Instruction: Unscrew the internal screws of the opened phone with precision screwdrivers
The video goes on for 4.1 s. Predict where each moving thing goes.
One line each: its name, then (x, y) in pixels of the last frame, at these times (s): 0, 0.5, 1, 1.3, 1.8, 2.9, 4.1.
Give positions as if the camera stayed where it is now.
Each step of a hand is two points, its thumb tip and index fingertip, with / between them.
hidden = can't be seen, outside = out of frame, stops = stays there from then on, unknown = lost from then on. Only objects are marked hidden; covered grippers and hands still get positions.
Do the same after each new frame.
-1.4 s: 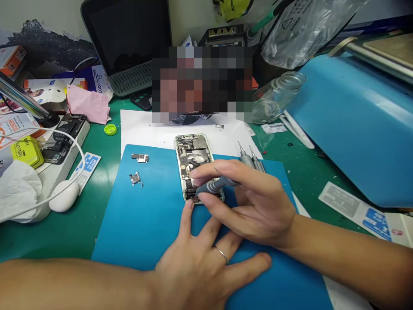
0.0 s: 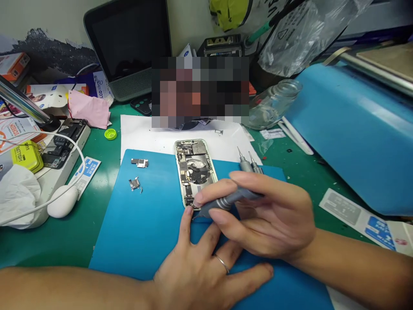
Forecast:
gray precision screwdriver: (221, 203) (215, 199) (205, 197) (203, 194) (207, 191) (213, 186) (235, 157)
left hand: outside/(267, 263) (243, 297)/(270, 261) (247, 309)/(272, 265) outside/(268, 262) (243, 291)/(266, 261) outside/(271, 264) outside/(266, 261)
right hand: (209, 208)/(225, 175) (206, 206)/(231, 175) (199, 207)/(204, 178) (196, 203)/(200, 176) (198, 200)/(203, 172) (209, 189)/(227, 164) (241, 159)/(218, 160)

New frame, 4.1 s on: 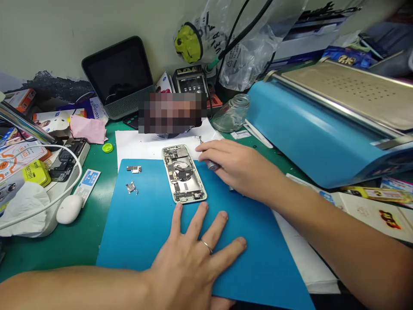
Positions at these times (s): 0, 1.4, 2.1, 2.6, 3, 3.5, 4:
gray precision screwdriver: (208, 158) (198, 158) stops
dark gray precision screwdriver: (216, 169) (216, 169) (216, 166) (217, 148) (220, 145) (222, 146) (210, 148)
right hand: (216, 160)/(200, 163) (207, 165)/(217, 166) (213, 153)/(218, 153) (219, 134)/(228, 135) (220, 132)/(221, 138) (222, 131)/(219, 134) (204, 152)/(203, 146)

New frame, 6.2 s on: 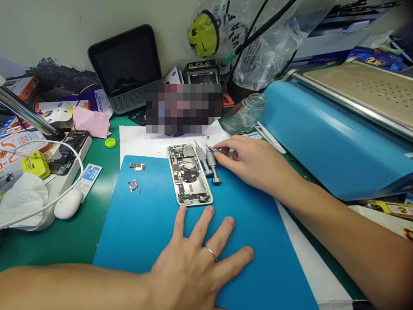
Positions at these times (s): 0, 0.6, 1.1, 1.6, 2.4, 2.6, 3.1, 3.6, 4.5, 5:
dark gray precision screwdriver: (223, 152) (219, 149) (222, 147) (233, 136) (274, 131) (268, 134) (243, 149) (238, 151) hidden hidden
right hand: (216, 153)/(214, 153) (215, 152)/(218, 148) (215, 150)/(217, 147) (226, 140)/(219, 132) (249, 128)/(262, 130) (264, 121)/(270, 134) (237, 140)/(234, 133) (222, 158)/(233, 129) unknown

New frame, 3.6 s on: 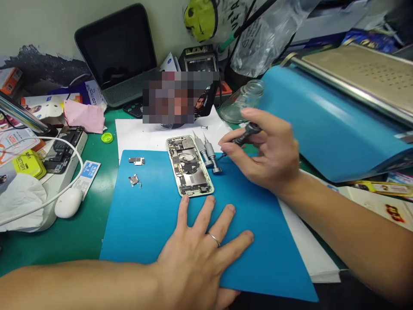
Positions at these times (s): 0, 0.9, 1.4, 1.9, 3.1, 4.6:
dark gray precision screwdriver: (240, 139) hidden hidden (217, 172) (212, 168) (204, 171)

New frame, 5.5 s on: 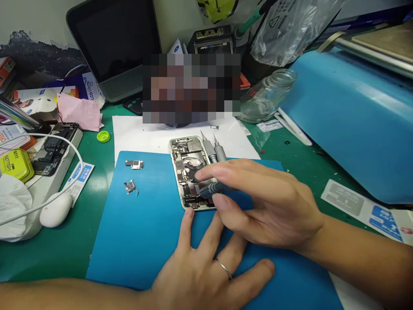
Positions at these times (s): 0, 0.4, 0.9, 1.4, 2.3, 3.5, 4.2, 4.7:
dark gray precision screwdriver: (212, 189) (211, 188) (212, 188) (212, 187) (213, 186) (204, 202) (201, 199) (202, 197)
left hand: outside/(272, 261) outside/(269, 258) outside/(270, 258) (256, 293)/(271, 258) outside/(271, 261) outside/(272, 267) outside/(270, 268) outside/(272, 270)
right hand: (214, 188)/(200, 179) (210, 189)/(198, 177) (200, 193)/(197, 180) (208, 187)/(195, 173) (201, 190)/(208, 162) (191, 215)/(196, 187) (190, 210)/(194, 187) (191, 207)/(193, 183)

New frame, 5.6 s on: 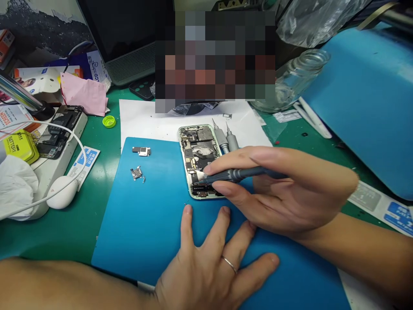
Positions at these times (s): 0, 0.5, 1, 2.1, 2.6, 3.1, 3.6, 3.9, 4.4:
dark gray precision screwdriver: (234, 175) (216, 173) (214, 177) (214, 174) (213, 174) (210, 173) stops
left hand: outside/(278, 258) outside/(276, 254) (249, 306)/(272, 249) (252, 306)/(270, 247) (254, 307)/(274, 248) (259, 308)/(272, 249) outside/(273, 246) outside/(272, 246) (256, 291)/(274, 246)
right hand: (211, 183)/(235, 150) (204, 184)/(223, 151) (206, 188)/(214, 158) (202, 181)/(220, 148) (206, 181)/(237, 145) (203, 181)/(219, 147) (201, 184)/(203, 156) (204, 181)/(209, 157) (203, 186)/(200, 165)

